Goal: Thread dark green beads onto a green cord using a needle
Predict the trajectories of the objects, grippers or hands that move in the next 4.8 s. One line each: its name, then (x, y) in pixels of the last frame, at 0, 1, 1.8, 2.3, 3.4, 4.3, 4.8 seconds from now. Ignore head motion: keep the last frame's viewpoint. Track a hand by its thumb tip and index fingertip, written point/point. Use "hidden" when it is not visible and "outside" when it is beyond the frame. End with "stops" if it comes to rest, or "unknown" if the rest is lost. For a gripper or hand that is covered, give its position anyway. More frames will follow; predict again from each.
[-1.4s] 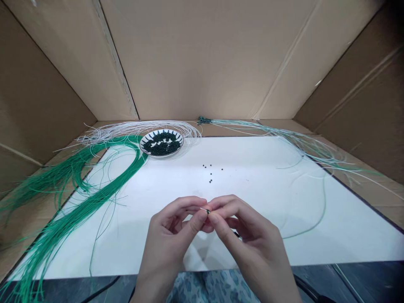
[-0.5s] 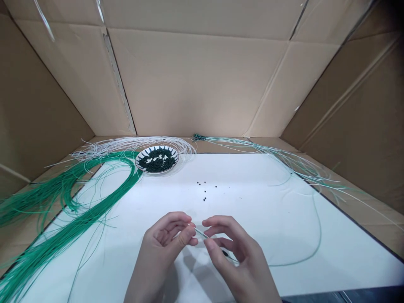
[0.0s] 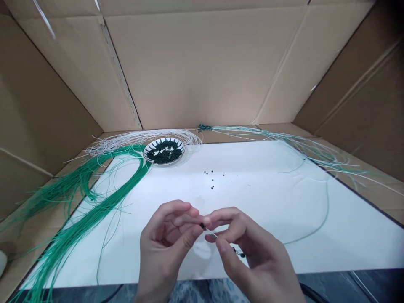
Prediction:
green and white beading cord: (213, 234) (218, 238) (219, 240) (218, 244) (217, 242) (244, 219) (260, 217)
dark green bead: (203, 226) (209, 232) (211, 239) (213, 243) (218, 243) (246, 221) hidden
left hand: (207, 222)/(188, 208) (207, 224)/(193, 213) (210, 229)/(200, 224) (217, 236)/(199, 220) (217, 243)/(211, 224) (241, 215)/(240, 210) (247, 212)/(252, 209)
right hand: (214, 236)/(220, 259) (216, 241)/(231, 267) (216, 243)/(235, 270) (216, 249)/(237, 268) (214, 242)/(228, 261) (246, 223)/(251, 235) (262, 217)/(260, 224)

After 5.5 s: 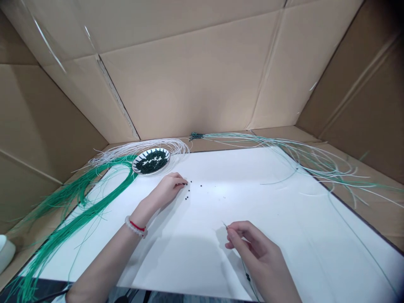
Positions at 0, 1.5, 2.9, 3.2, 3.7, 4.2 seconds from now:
green and white beading cord: (226, 226) (157, 237) (146, 245) (146, 250) (151, 253) (153, 256)
dark green bead: (186, 184) (154, 232) (146, 243) (148, 249) (151, 253) (155, 255)
left hand: (188, 187)/(188, 184) (154, 233)/(156, 235) (143, 245)/(142, 248) (144, 248)/(140, 256) (149, 252)/(143, 262) (153, 253)/(149, 260)
right hand: (227, 227)/(227, 236) (157, 242)/(159, 252) (146, 254)/(151, 262) (142, 258)/(150, 262) (147, 260)/(154, 264) (152, 261)/(155, 268)

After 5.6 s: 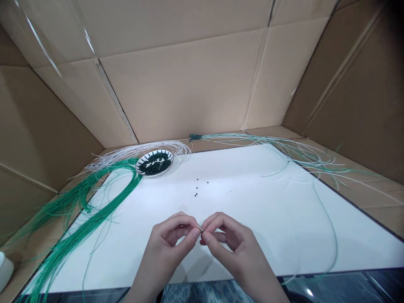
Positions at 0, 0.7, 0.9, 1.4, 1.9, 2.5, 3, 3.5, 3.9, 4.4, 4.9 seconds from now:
green and white beading cord: (200, 227) (202, 226) (198, 224) (197, 231) (195, 232) (197, 232) (200, 226) (201, 227) (201, 229) (198, 233) (198, 236)
left hand: (201, 228)/(201, 236) (195, 218)/(193, 226) (191, 215)/(191, 222) (191, 223)/(188, 218) (193, 224)/(191, 222) (190, 229)/(204, 227) (187, 226)/(203, 221) (189, 223)/(204, 220) (190, 227)/(203, 223) (186, 231)/(199, 228) (187, 234)/(199, 230)
right hand: (201, 231)/(205, 241) (212, 235)/(210, 237) (204, 226)/(202, 223) (196, 238)/(205, 245) (197, 239)/(204, 246) (200, 243)/(209, 243) (201, 233)/(210, 235) (204, 235)/(211, 235) (204, 237)/(212, 237) (202, 244)/(209, 242) (198, 244)/(207, 244)

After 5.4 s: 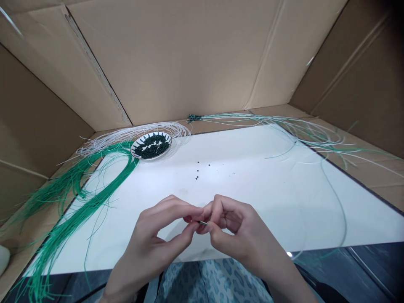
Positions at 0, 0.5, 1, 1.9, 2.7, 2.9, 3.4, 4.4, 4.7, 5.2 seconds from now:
green and white beading cord: (205, 223) (209, 224) (212, 224) (223, 217) (219, 221) (218, 222) (217, 221) (215, 228) (216, 231) (209, 226)
dark green bead: (199, 222) (203, 222) (206, 222) (219, 216) (213, 221) (212, 220) (212, 219) (212, 225) stops
left hand: (193, 222)/(209, 218) (197, 223)/(214, 217) (200, 222)/(216, 217) (212, 216)/(230, 214) (209, 223)/(220, 219) (208, 222)/(220, 220) (209, 220)/(222, 219) (207, 225)/(218, 228) (209, 229)/(219, 230) (210, 229)/(220, 231)
right hand: (205, 236)/(218, 232) (207, 237)/(222, 236) (212, 232)/(226, 234) (220, 216)/(230, 226) (216, 218)/(226, 231) (211, 228)/(226, 232) (216, 229)/(227, 232) (219, 239)/(223, 240) (220, 242)/(226, 239) (209, 227)/(215, 236)

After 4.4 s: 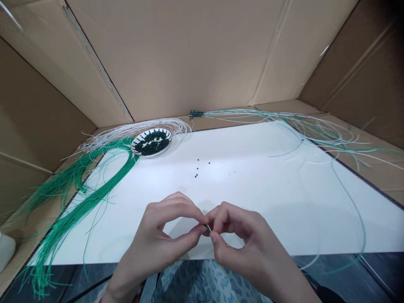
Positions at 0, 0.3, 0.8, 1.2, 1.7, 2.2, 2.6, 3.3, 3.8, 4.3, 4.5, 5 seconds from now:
green and white beading cord: (210, 229) (210, 232) (204, 226) (206, 214) (210, 211) (206, 207) (222, 197) (224, 199) (187, 219) (173, 225) (171, 227) (169, 231)
dark green bead: (206, 226) (207, 228) (206, 227) (208, 215) hidden hidden hidden hidden hidden hidden hidden hidden
dark green bead: (196, 177) (196, 177) (196, 177) (196, 177) (196, 177) (196, 177) hidden hidden (182, 213) (170, 220) (169, 222) (167, 225)
left hand: (202, 225)/(212, 229) (203, 230)/(213, 231) (204, 229)/(214, 232) (203, 212)/(206, 223) (208, 209)/(207, 224) (188, 193)/(189, 203) (199, 187)/(200, 184) (208, 185)/(209, 187) (179, 213)/(179, 212) (168, 220)/(166, 221) (169, 222)/(167, 224) (166, 225)/(162, 227)
right hand: (213, 240)/(217, 241) (214, 244)/(220, 241) (203, 228)/(209, 236) (203, 219)/(209, 221) (208, 211)/(210, 224) (215, 221)/(212, 214) (227, 199)/(227, 210) (226, 200)/(226, 207) (188, 225)/(196, 236) (175, 233)/(175, 243) (174, 235)/(173, 246) (172, 237)/(172, 251)

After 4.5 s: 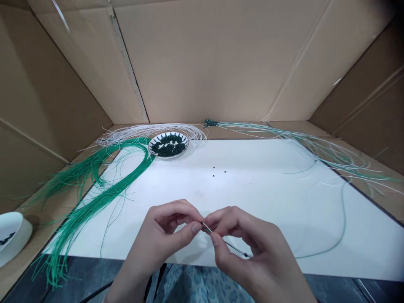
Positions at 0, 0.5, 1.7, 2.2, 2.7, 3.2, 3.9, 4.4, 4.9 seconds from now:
green and white beading cord: (208, 228) (207, 231) (201, 239) (198, 232) (197, 231) (199, 228) (203, 218) (209, 214) (199, 209)
dark green bead: (202, 223) (200, 226) (196, 239) (192, 231) (192, 231) (196, 228) (207, 218) (220, 218) hidden
left hand: (203, 224)/(205, 225) (200, 226)/(202, 227) (197, 238)/(196, 243) (196, 230)/(194, 233) (193, 229)/(191, 232) (203, 232)/(198, 234) (206, 217)/(205, 223) (201, 205)/(197, 212) (204, 210)/(198, 209)
right hand: (211, 236)/(213, 247) (210, 238)/(214, 252) (207, 250)/(209, 254) (204, 240)/(207, 240) (201, 239)/(204, 239) (196, 230)/(202, 238) (207, 217)/(208, 226) (216, 216)/(216, 212) (202, 211)/(201, 220)

